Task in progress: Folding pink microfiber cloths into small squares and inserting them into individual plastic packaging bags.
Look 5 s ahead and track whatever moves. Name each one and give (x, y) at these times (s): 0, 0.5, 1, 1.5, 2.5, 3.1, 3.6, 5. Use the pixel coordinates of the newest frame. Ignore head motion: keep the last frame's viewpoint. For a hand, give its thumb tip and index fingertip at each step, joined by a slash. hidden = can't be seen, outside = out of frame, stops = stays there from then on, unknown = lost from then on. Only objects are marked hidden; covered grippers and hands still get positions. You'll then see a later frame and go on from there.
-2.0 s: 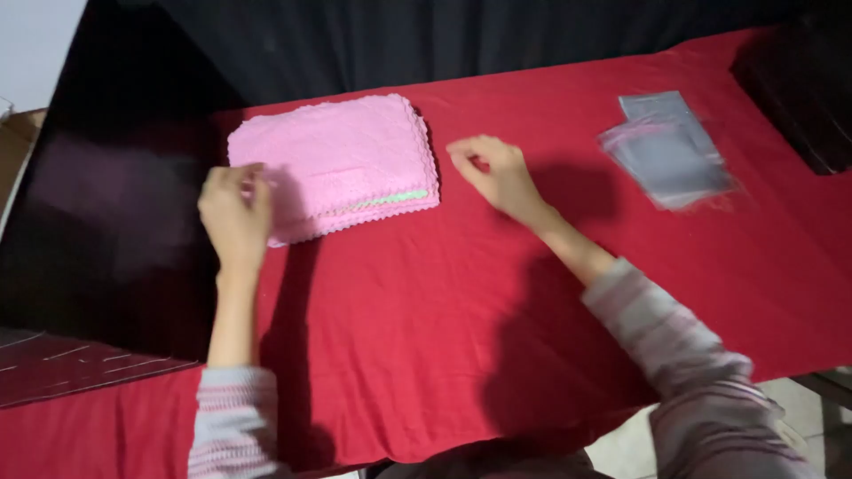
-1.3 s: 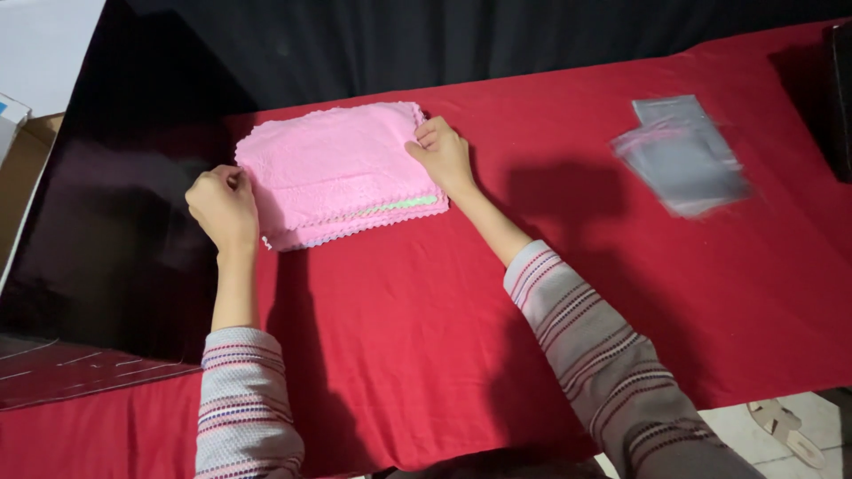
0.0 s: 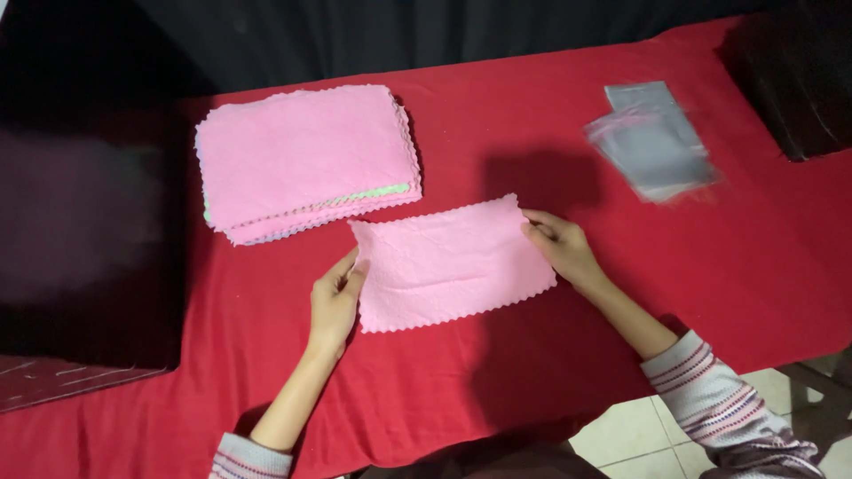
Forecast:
left hand: (364, 268)/(359, 253) (389, 262)/(364, 220) (446, 270)/(431, 229) (440, 274)/(424, 235) (445, 339)/(430, 292) (473, 310)/(470, 309) (463, 295)/(455, 261) (353, 234)/(349, 224)
right hand: (528, 230)/(525, 217) (509, 231)/(511, 199) (451, 266)/(441, 228) (451, 267)/(447, 227) (467, 326)/(468, 273) (443, 219)/(443, 206) (437, 229)/(432, 199) (361, 350)/(362, 328)

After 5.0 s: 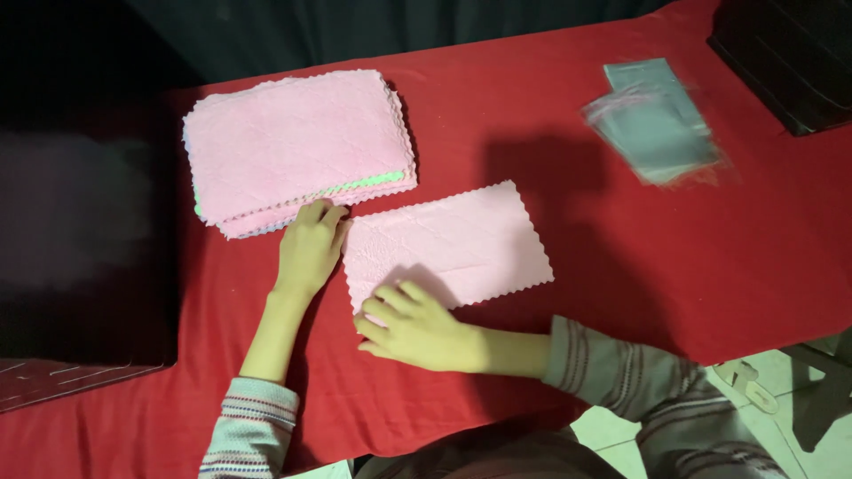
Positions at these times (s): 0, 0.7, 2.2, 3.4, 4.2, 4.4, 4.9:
pink and lilac microfiber cloth: (447, 254) (445, 255) (473, 247) stops
left hand: (349, 226)/(345, 216) (349, 227)/(345, 225) (427, 193)/(429, 191) (403, 205)/(397, 201) (390, 208)/(395, 207) stops
right hand: (360, 343)/(361, 321) (369, 320)/(366, 325) (463, 297)/(464, 299) (439, 318)/(437, 312) (421, 314)/(424, 312) stops

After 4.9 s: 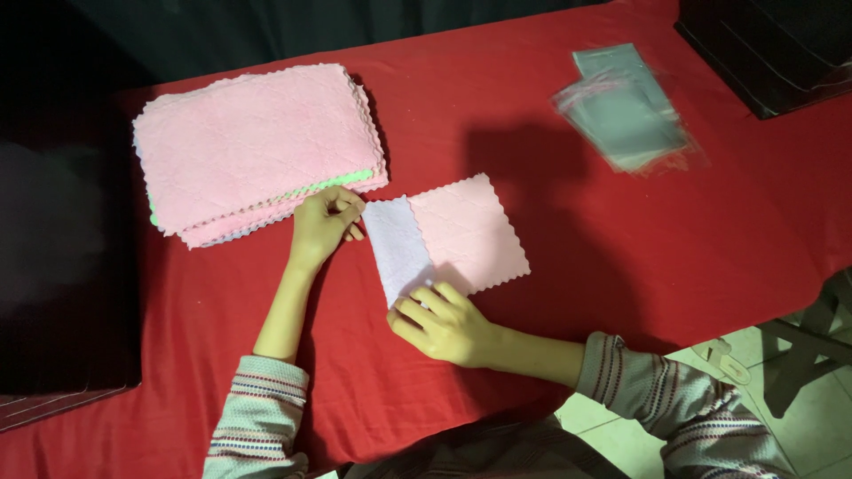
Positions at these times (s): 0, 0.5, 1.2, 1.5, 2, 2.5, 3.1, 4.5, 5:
pink and lilac microfiber cloth: (445, 243) (445, 243) (446, 243) (446, 243) (446, 244) (443, 245) (441, 250) (414, 249) (409, 248)
left hand: (357, 209)/(363, 206) (358, 208)/(363, 207) (389, 231)/(394, 198) (391, 240)/(392, 203) (391, 242)/(391, 205) (427, 201)/(434, 195) (482, 184)/(484, 177) (370, 204)/(379, 189) (363, 207)/(372, 192)
right hand: (394, 318)/(398, 315) (393, 317)/(397, 315) (388, 333)/(383, 278) (388, 334)/(384, 281) (390, 334)/(384, 283) (500, 267)/(503, 252) (524, 267)/(526, 263) (404, 302)/(393, 293) (396, 309)/(384, 303)

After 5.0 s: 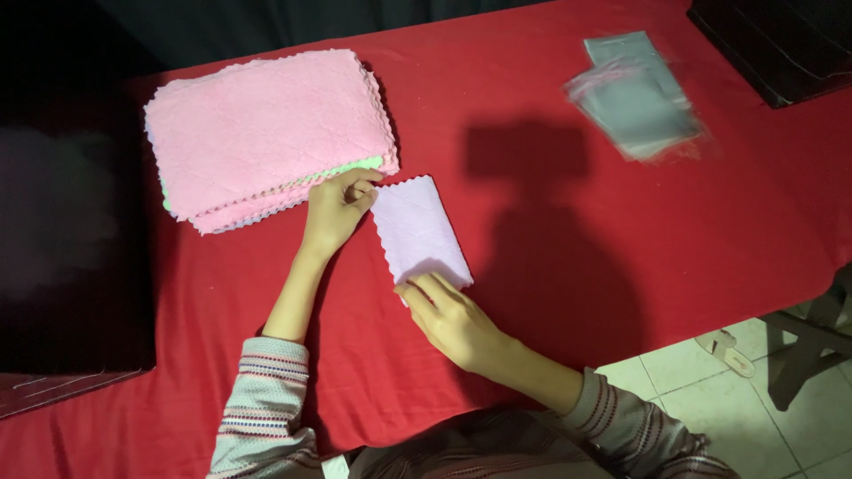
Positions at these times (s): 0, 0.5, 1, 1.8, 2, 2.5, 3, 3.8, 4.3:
left hand: (373, 196)/(382, 181) (366, 196)/(375, 179) (403, 277)/(384, 220) (477, 343)/(476, 282) (464, 340)/(469, 284) (430, 358)/(429, 303) (378, 301)/(391, 281) (412, 304)/(402, 290) (404, 298)/(413, 297)
right hand: (408, 297)/(396, 290) (422, 299)/(418, 295) (444, 267)/(427, 229) (436, 220)/(408, 202) (435, 209)/(407, 185) (405, 231)/(373, 215) (450, 217)/(436, 205) (469, 285)/(461, 276) (473, 277)/(460, 272)

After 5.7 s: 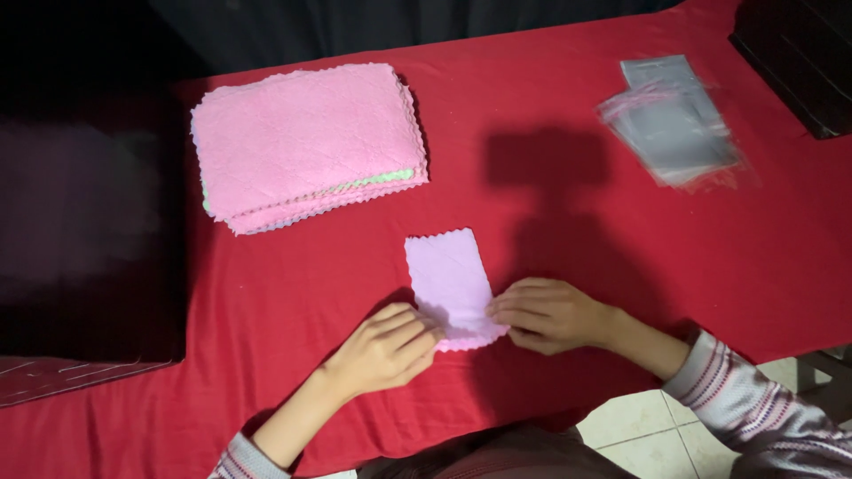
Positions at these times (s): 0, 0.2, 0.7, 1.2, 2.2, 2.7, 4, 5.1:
pink and lilac microfiber cloth: (451, 289) (456, 307) (453, 295) (451, 283) (447, 273) (444, 270) (448, 270) (455, 228)
left hand: (436, 340)/(440, 338) (444, 362)/(448, 357) (432, 337)/(434, 333) (415, 279)/(414, 269) (410, 262)/(411, 256) (409, 259)/(406, 256) (427, 274)/(416, 235) (426, 221)/(428, 190)
right hand: (505, 330)/(496, 324) (510, 345)/(499, 337) (502, 332)/(490, 320) (483, 270)/(479, 265) (475, 254)/(473, 247) (469, 256)/(467, 235) (470, 262)/(462, 231) (473, 217)/(477, 182)

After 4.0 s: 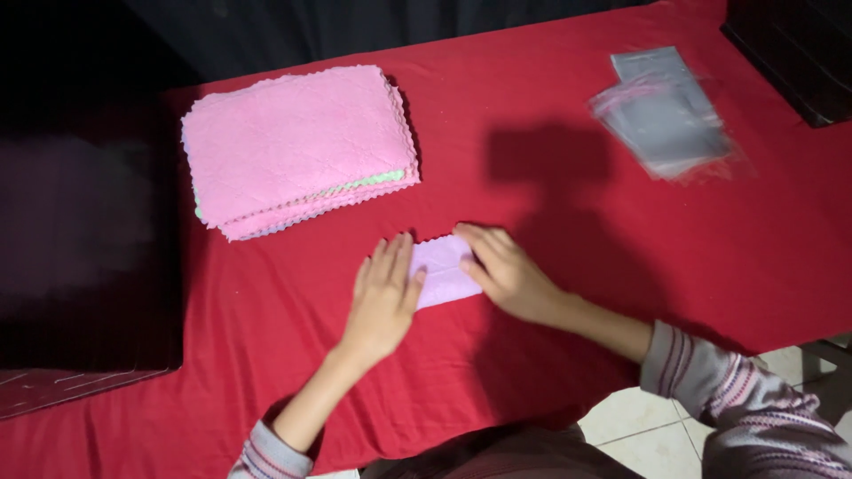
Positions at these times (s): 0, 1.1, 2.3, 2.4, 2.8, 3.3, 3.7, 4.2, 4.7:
pink and lilac microfiber cloth: (443, 270) (450, 227) (450, 231) stops
clear plastic packaging bag: (663, 128) (663, 128) (663, 128) (663, 128) (663, 128) (666, 128) (663, 126) (664, 125) (699, 111)
left hand: (422, 275)/(410, 236) (420, 222)/(421, 191) (440, 261)/(414, 216) (445, 259)/(412, 212) (552, 303)/(561, 262) (625, 352)/(642, 312) stops
right hand: (465, 262)/(455, 231) (468, 216)/(470, 181) (465, 249)/(464, 203) (477, 244)/(475, 199) (650, 172)/(662, 153) (697, 153)/(717, 154) (707, 164)/(719, 153) (722, 169)/(724, 155) (766, 154)/(768, 145)

